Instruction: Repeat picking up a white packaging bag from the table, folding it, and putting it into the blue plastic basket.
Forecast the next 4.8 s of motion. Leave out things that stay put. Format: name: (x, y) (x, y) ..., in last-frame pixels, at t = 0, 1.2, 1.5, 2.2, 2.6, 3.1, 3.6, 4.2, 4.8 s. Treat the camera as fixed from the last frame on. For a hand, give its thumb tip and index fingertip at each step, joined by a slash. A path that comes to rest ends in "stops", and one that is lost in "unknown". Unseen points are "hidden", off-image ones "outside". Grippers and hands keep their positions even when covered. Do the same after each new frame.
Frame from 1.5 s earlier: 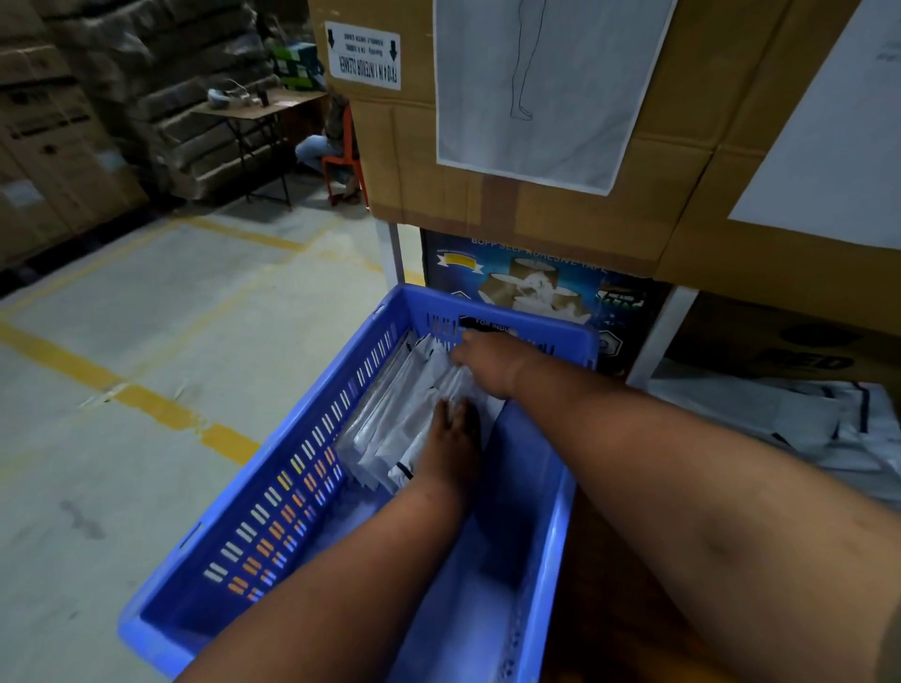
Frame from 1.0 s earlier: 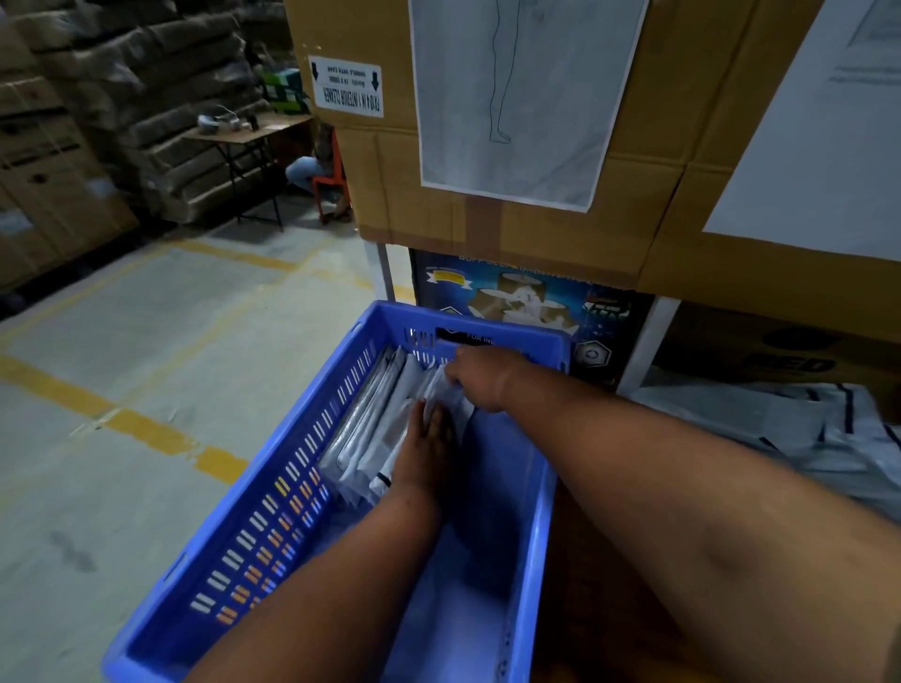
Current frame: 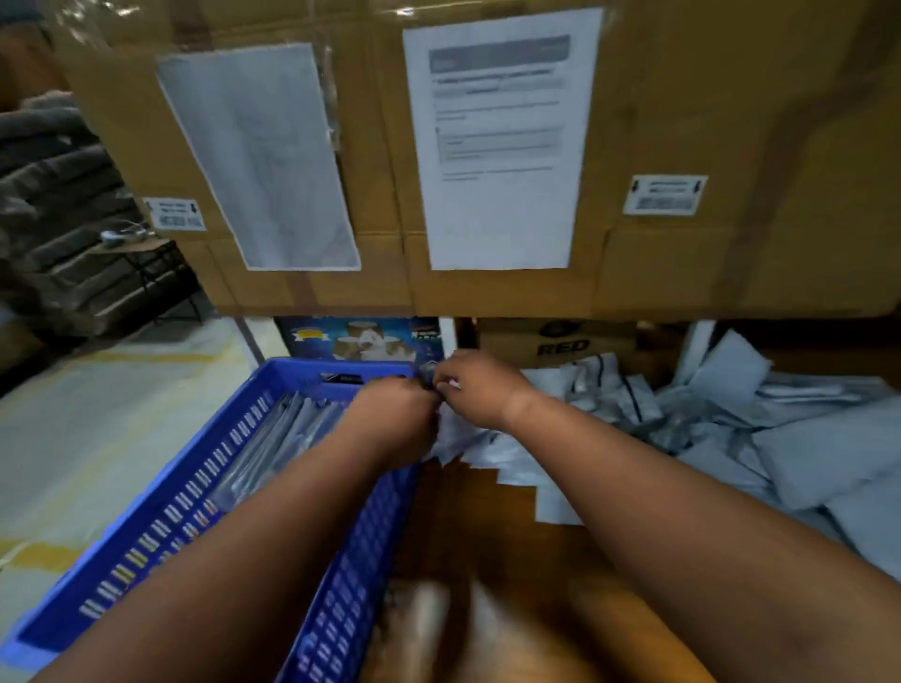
white packaging bag: hidden (638, 602) outside outside outside outside outside outside outside
left hand: (429, 417)/(425, 415) (612, 662)/(591, 639) outside outside/(605, 622) (714, 680)/(690, 621) (710, 681)/(683, 611) (708, 682)/(686, 611) outside/(654, 621) (668, 676)/(651, 607)
right hand: (443, 383)/(444, 394) (647, 642)/(652, 603) outside (668, 669)/(658, 599) (720, 666)/(706, 607) (717, 671)/(703, 608) (712, 677)/(697, 610) (677, 671)/(654, 610) (669, 663)/(660, 600)

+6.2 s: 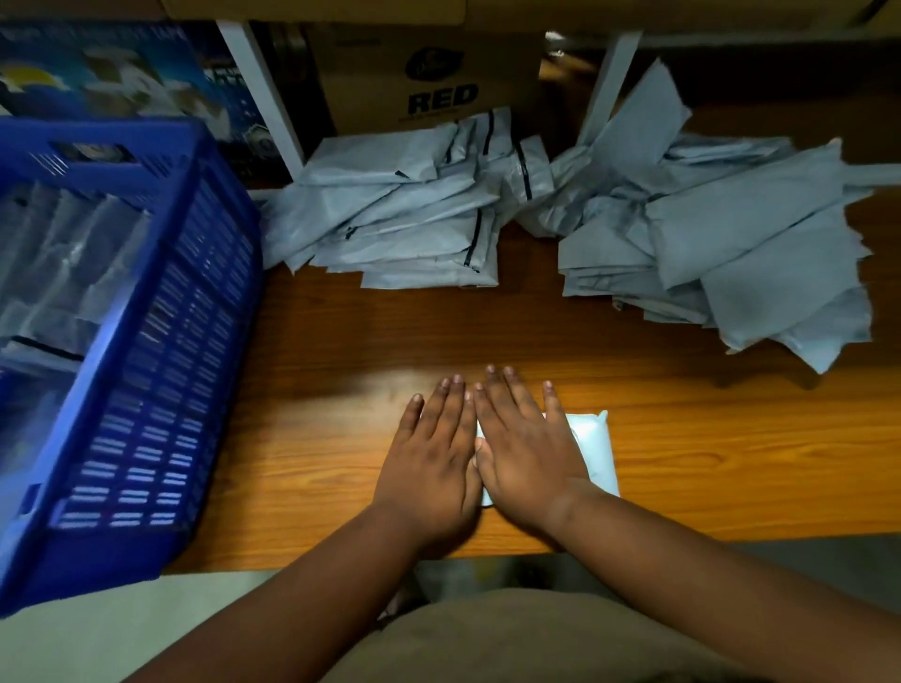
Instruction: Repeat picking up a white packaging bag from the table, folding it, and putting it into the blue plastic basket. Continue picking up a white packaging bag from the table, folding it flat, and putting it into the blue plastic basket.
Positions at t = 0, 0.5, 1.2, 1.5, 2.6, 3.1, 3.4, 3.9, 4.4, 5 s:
white packaging bag: (518, 459) (527, 474) (376, 382) (44, 322) (151, 280) (127, 279) (111, 277) (116, 288) (54, 283) (102, 282)
left hand: (476, 453)/(471, 393) (506, 492)/(484, 419) (368, 355)/(363, 341) (23, 249)/(19, 263) (100, 294)/(100, 293) unknown
right hand: (482, 438)/(482, 384) (532, 499)/(542, 430) (373, 348)/(353, 328) (1, 245)/(9, 247) (126, 230)/(122, 221) unknown

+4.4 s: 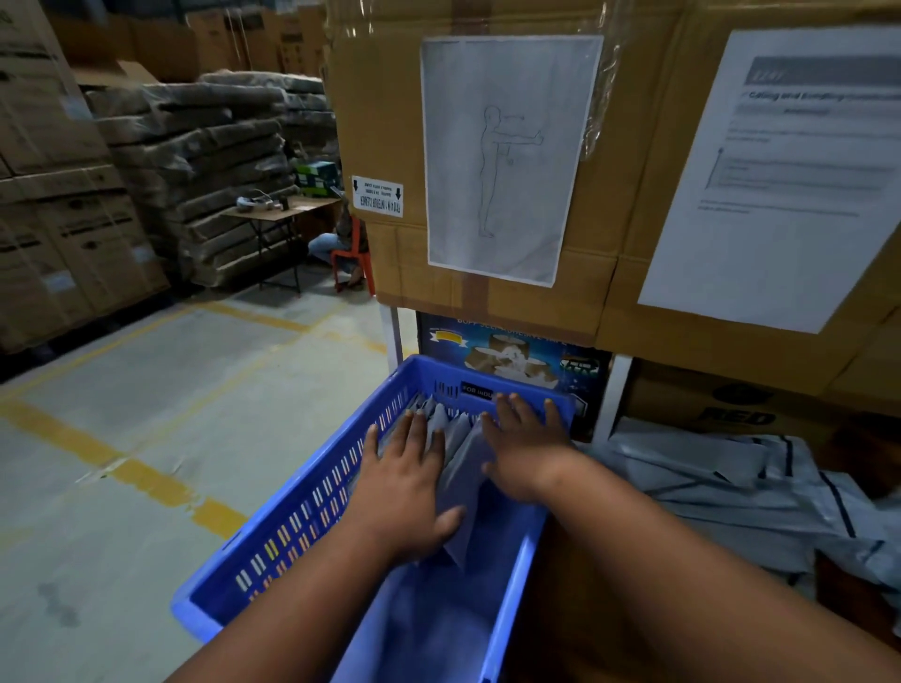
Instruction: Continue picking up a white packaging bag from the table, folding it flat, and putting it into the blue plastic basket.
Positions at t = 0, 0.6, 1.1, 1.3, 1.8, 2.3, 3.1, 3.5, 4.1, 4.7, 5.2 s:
white packaging bag: (459, 482) (486, 490) stops
white packaging bag: (750, 545) (750, 545) (750, 545) (732, 535) (801, 585) outside outside outside outside outside outside
left hand: (461, 504)/(438, 422) (736, 617)/(704, 534) (735, 600)/(727, 551) (689, 542)/(679, 510) (711, 564)/(709, 561) outside outside outside outside outside outside
right hand: (484, 457)/(485, 408) (794, 630)/(800, 566) (834, 617)/(817, 575) (803, 568)/(776, 534) (887, 597)/(889, 604) outside outside outside outside outside outside

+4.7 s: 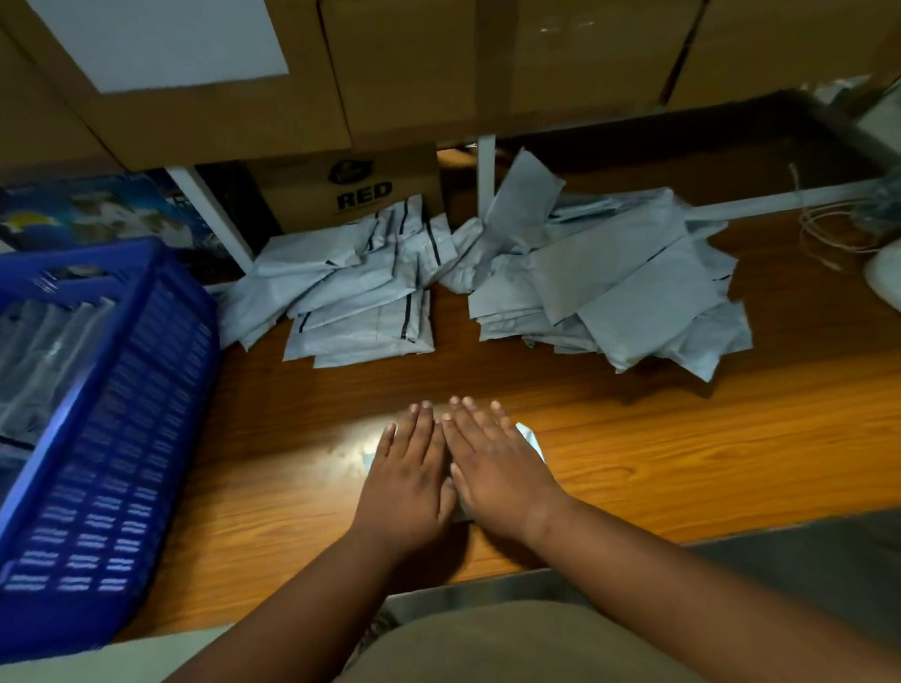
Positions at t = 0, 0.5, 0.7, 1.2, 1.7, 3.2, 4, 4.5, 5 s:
white packaging bag: (458, 472) (458, 479) (454, 476) (461, 476) (463, 477) (244, 425) (7, 379) (93, 372) (88, 383)
left hand: (448, 480)/(439, 424) (468, 478)/(459, 421) (469, 478)/(459, 420) (479, 487)/(467, 437) (499, 478)/(489, 421) (218, 437)/(213, 418) outside (66, 401)/(58, 394) (59, 402)/(44, 393)
right hand: (454, 464)/(449, 418) (465, 466)/(467, 416) (466, 467)/(469, 416) (486, 456)/(485, 410) (499, 464)/(499, 413) (280, 380)/(279, 370) (9, 286)/(31, 288) (99, 336)/(102, 326) (93, 357)/(98, 351)

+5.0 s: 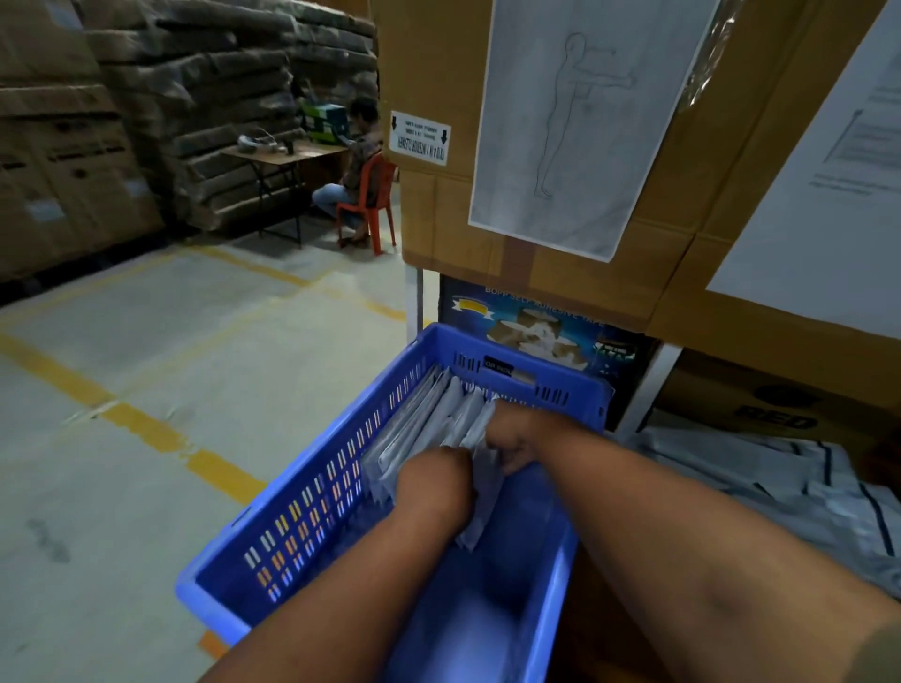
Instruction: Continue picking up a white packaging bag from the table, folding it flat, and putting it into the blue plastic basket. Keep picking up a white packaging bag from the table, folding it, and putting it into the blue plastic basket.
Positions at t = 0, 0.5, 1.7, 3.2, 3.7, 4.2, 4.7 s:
left hand: (469, 485)/(456, 466) (515, 463)/(495, 445) outside outside outside outside outside
right hand: (489, 448)/(485, 440) (526, 413)/(510, 412) outside outside outside outside outside

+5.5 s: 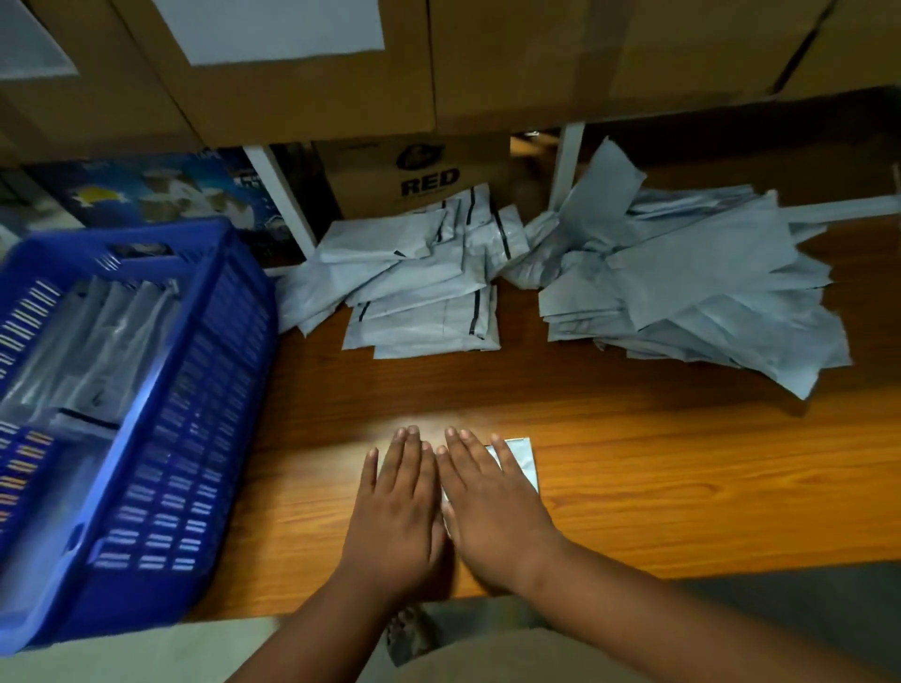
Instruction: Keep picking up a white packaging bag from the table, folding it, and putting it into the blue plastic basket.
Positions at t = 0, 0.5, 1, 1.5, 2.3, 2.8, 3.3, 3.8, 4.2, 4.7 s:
white packaging bag: (456, 487) (460, 477) (460, 480) (474, 494) (469, 490) (457, 530) (392, 509) (36, 335) (73, 372) (156, 356)
left hand: (439, 508)/(429, 451) (455, 507)/(448, 448) (458, 505)/(452, 446) (485, 511)/(477, 452) (491, 511)/(482, 451) (424, 505)/(410, 478) (371, 497)/(362, 480) (2, 291)/outside (72, 381)/(55, 387) (142, 379)/(138, 368)
right hand: (442, 497)/(442, 439) (462, 498)/(463, 442) (461, 498)/(460, 441) (503, 508)/(503, 451) (495, 503)/(492, 442) (451, 504)/(447, 459) (402, 448)/(397, 441) (59, 256)/(66, 261) (87, 285)/(99, 293) (179, 308)/(182, 308)

